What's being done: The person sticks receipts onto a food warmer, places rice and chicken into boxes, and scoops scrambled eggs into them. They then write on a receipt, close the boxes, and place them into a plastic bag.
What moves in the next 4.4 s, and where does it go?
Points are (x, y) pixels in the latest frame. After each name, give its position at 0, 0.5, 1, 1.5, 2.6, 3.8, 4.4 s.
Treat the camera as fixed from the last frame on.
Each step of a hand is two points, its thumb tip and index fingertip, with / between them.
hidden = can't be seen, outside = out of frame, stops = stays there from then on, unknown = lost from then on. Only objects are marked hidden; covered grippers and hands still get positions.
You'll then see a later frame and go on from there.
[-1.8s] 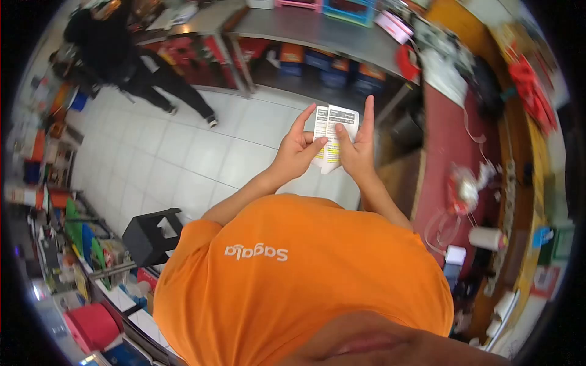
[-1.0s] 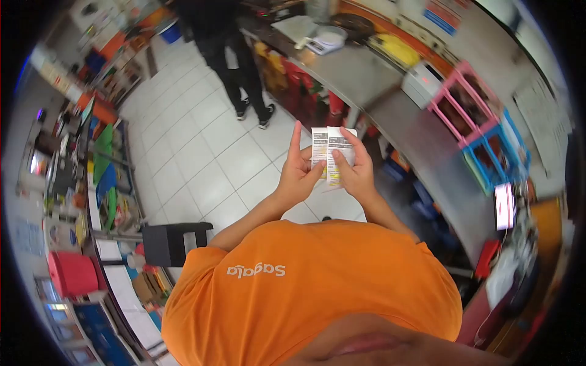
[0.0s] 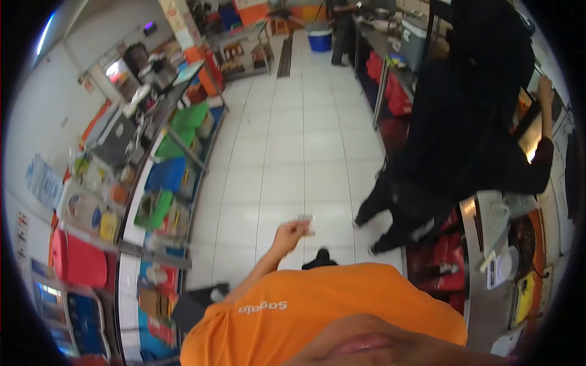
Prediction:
highlighted paper receipt: (305, 220) (258, 109) (339, 23) (454, 1) outside (475, 8) (472, 7)
highlighted paper receipt: (362, 213) (321, 106) (406, 52) (463, 8) (472, 8) (488, 22) (488, 22)
left hand: (306, 227)/(308, 222) (256, 104)/(253, 102) (337, 19)/(339, 18) outside outside (470, 5)/(474, 3) (468, 4)/(472, 3)
right hand: (381, 259)/(381, 257) (322, 100)/(323, 97) (407, 44)/(410, 44) (463, 3)/(469, 2) (467, 0)/(478, 6) (498, 11)/(504, 17) (487, 11)/(492, 18)

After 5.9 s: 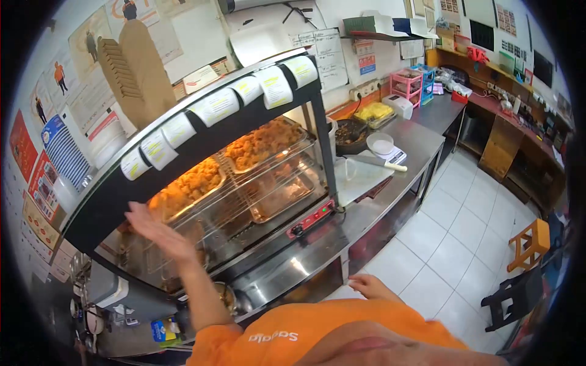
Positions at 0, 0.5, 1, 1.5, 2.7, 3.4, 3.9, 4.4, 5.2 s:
orange and blue takeaway box: hidden hidden hidden hidden (430, 26) (441, 115) (436, 117) stops
orange and blue takeaway box: hidden hidden hidden hidden (450, 30) (456, 84) (445, 93) (446, 88) (441, 97)
left hand: (151, 230)/(132, 209) (359, 187)/(356, 173) (417, 104)/(416, 107) (442, 89)/(441, 84) (444, 33)/(438, 30) (449, 114)/(447, 115) (436, 113)/(433, 119) (446, 124)/(449, 129) (441, 134)/(435, 135)
right hand: (351, 284)/(349, 278) (408, 249)/(403, 249) (475, 194)/(472, 196) (464, 74)/(463, 70) (461, 32)/(459, 30) (455, 80)/(454, 81) (445, 92)/(442, 90) (447, 101)/(445, 101) (439, 94)/(437, 90)

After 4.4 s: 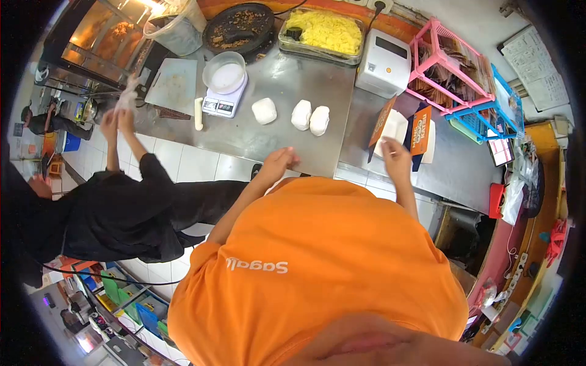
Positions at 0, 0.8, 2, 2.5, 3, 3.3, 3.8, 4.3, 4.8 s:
orange and blue takeaway box: (388, 131) (388, 131) (373, 124) (412, 120) (390, 128) (382, 127) stops
orange and blue takeaway box: (423, 135) (408, 130) (416, 131) stops
paper-wrapped rice ball: (301, 114) (301, 114) (334, 98) (383, 125) stops
paper-wrapped rice ball: (320, 120) (320, 120) (363, 110) (433, 123) hidden hidden hidden hidden hidden
left hand: (296, 152)/(299, 161) (252, 145)/(247, 134) (359, 100)/(359, 94) (405, 105)/(392, 93) (386, 142)/(374, 119) (296, 142)/(285, 125) (168, 170)/(171, 159) (152, 232)/(154, 228) (149, 245)/(153, 242)
right hand: (385, 145)/(386, 137) (409, 122)/(422, 115) (375, 129)/(383, 112) (436, 118)/(430, 114) (406, 138)/(408, 133) (430, 125)/(433, 117) (241, 134)/(238, 121) (118, 139)/(115, 132) (36, 90)/(38, 79)

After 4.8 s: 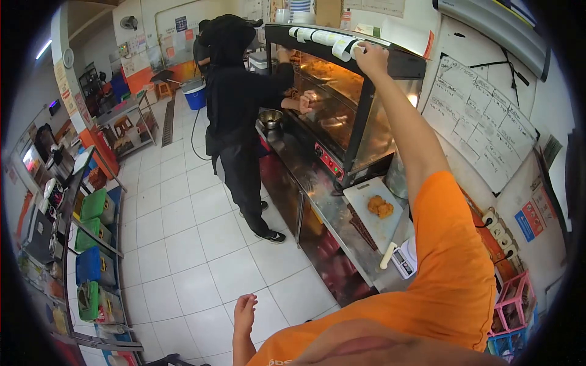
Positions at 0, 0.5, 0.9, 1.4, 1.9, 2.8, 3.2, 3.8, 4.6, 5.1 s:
long highlighted order receipt: (357, 49) (399, 66) (532, 173) (539, 232) (518, 244) (522, 261) (521, 288) (505, 301) hidden hidden
paper-wrapped rice ball: (429, 279) (429, 279) (429, 279) (429, 279) (427, 277) (449, 292) (484, 307) (496, 313) (533, 306) hidden
left hand: (252, 297)/(254, 296) (286, 277)/(286, 276) (374, 260)/(373, 257) (492, 254)/(488, 230) (492, 250)/(497, 242) (503, 247)/(501, 254) (504, 280)/(501, 280) (491, 300)/(482, 294) unknown
right hand: (355, 49)/(360, 46) (393, 65)/(396, 44) (507, 179)/(519, 141) (518, 241)/(523, 220) (439, 280)/(451, 261) (470, 291)/(470, 281) (505, 304)/(500, 300) (512, 310)/(511, 306) unknown

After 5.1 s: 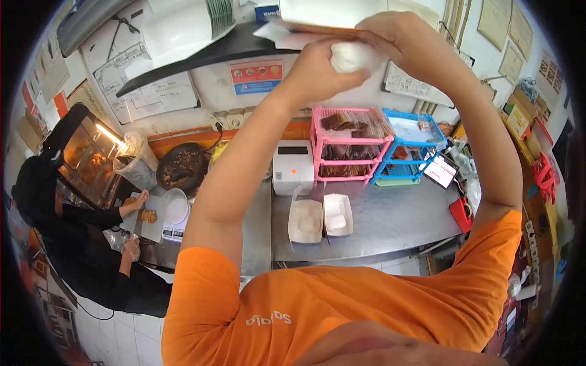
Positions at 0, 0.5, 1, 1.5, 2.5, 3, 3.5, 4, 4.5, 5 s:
long highlighted order receipt: (340, 140) (329, 138) (304, 196) (308, 192) (289, 212) (279, 216) (280, 226) (280, 228) (281, 222) (278, 233)
orange and blue takeaway box: (330, 20) (476, 150) (364, 204) (366, 211) stops
paper-wrapped rice ball: (354, 57) (295, 162) (288, 215) (364, 189) hidden hidden hidden hidden hidden hidden
left hand: (367, 76)/(363, 52) (303, 172)/(304, 141) (279, 208)/(296, 197) (265, 203)/(301, 189) (242, 223)/(285, 206) (228, 224)/(268, 205) (225, 235)/(267, 213) (226, 236)/(269, 216) (227, 229)/(268, 210) (229, 244)/(268, 220)
right hand: (368, 33)/(368, 27) (496, 155)/(501, 147) (350, 207)/(355, 195) (357, 199)/(364, 180) (312, 234)/(310, 217) (300, 236)/(308, 224) (300, 245)/(308, 234) (300, 247)/(309, 238) (304, 244)/(311, 234) (301, 254)/(308, 245)

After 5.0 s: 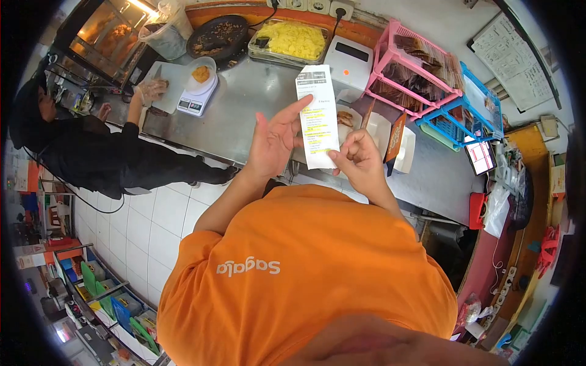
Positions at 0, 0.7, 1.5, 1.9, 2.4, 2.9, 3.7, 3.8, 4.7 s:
long highlighted order receipt: (318, 117) (278, 90) (232, 116) (184, 109) (177, 93) (165, 69) (164, 70) (164, 72) (166, 104)
small black scoop: (262, 42) (262, 42) (262, 42) (258, 39) (269, 29) (254, 36) (255, 39) (257, 39) (268, 34)
left hand: (252, 109)/(311, 97) (223, 82)/(276, 78) (232, 121)/(231, 107) (180, 118)/(185, 106) (171, 98)/(181, 91) (138, 78)/(169, 67) (163, 76)/(154, 60) (163, 77)/(155, 62) (168, 112)/(168, 100)
right hand: (332, 153)/(345, 146) (294, 127)/(306, 119) (281, 62)/(287, 55) (259, 41)/(263, 40) (270, 32)/(270, 25) (258, 39)/(258, 34) (260, 35)/(260, 41) (263, 35)/(262, 40) (280, 36)/(280, 46)

